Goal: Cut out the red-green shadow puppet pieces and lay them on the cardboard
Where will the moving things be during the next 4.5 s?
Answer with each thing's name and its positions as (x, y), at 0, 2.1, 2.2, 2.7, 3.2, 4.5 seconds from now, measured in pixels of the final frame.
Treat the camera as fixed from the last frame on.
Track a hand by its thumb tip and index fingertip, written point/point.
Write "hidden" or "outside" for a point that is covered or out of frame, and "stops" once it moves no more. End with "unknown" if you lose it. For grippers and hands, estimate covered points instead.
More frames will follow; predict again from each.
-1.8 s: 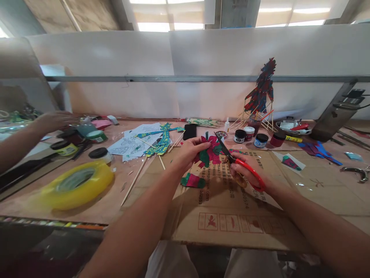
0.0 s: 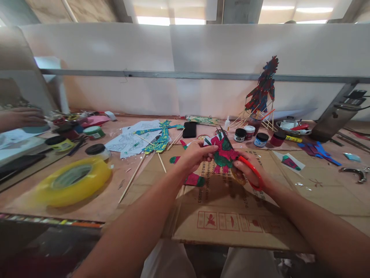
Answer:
red-green puppet torso piece: (223, 153) (230, 153) (230, 153) (230, 153) (231, 153) (209, 147)
left hand: (223, 148)/(213, 151) (229, 153)/(223, 152) (229, 153)/(223, 153) (229, 153)/(224, 154) (231, 154)/(222, 155) (215, 139)/(208, 143)
right hand: (229, 163)/(230, 160) (230, 162)/(235, 168) (230, 163)/(236, 170) (232, 163)/(237, 171) (228, 163)/(234, 168) (227, 162)/(226, 160)

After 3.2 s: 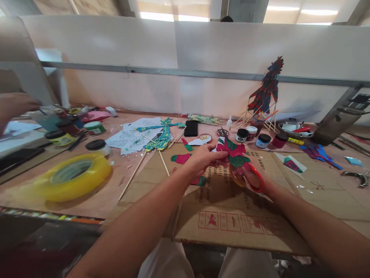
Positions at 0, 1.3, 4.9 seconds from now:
red-handled scissors: (247, 165) (240, 159) (238, 162)
red-green puppet torso piece: (234, 154) (212, 147) (210, 141)
left hand: (234, 154)/(225, 155) (218, 139)/(211, 142) (216, 141)/(211, 144)
right hand: (231, 163)/(236, 168) (229, 162)/(228, 160) (227, 165)/(223, 163)

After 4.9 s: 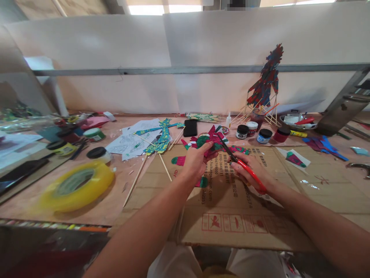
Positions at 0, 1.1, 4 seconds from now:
red-green puppet torso piece: (209, 142) (209, 141) (231, 154)
left hand: (215, 141)/(210, 144) (217, 142)/(211, 144) (230, 153)/(223, 159)

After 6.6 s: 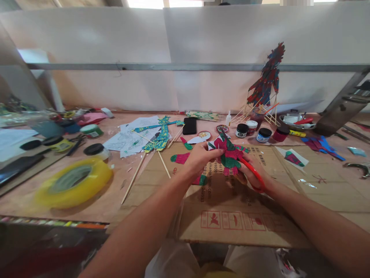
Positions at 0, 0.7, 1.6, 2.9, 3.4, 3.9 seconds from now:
red-green puppet torso piece: (228, 154) (229, 154) (230, 153) (217, 166) stops
left hand: (227, 152)/(219, 155) (228, 151)/(220, 156) (228, 151)/(219, 155) (193, 131)/(190, 131) unknown

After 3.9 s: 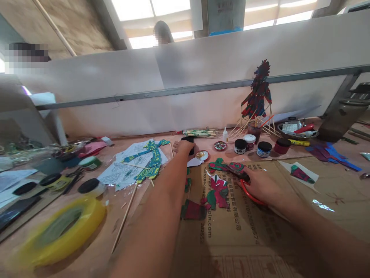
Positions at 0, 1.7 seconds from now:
left hand: (194, 144)/(186, 143) (181, 139)/(180, 143)

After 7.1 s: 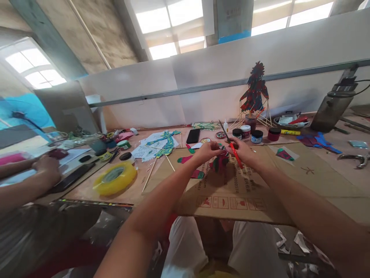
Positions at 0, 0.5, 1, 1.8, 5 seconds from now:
red-handled scissors: (232, 148) (234, 146) (241, 140) (241, 141) hidden
red-green puppet torso piece: (220, 158) (221, 152) (218, 144) (210, 144) (201, 133)
left hand: (226, 152)/(219, 153) (219, 137)/(217, 143) (221, 146)/(216, 148) (214, 144)/(209, 145) (204, 136)/(196, 141)
right hand: (224, 149)/(223, 141) (227, 148)/(229, 141) (230, 139)/(234, 142) (228, 142)/(236, 135) unknown

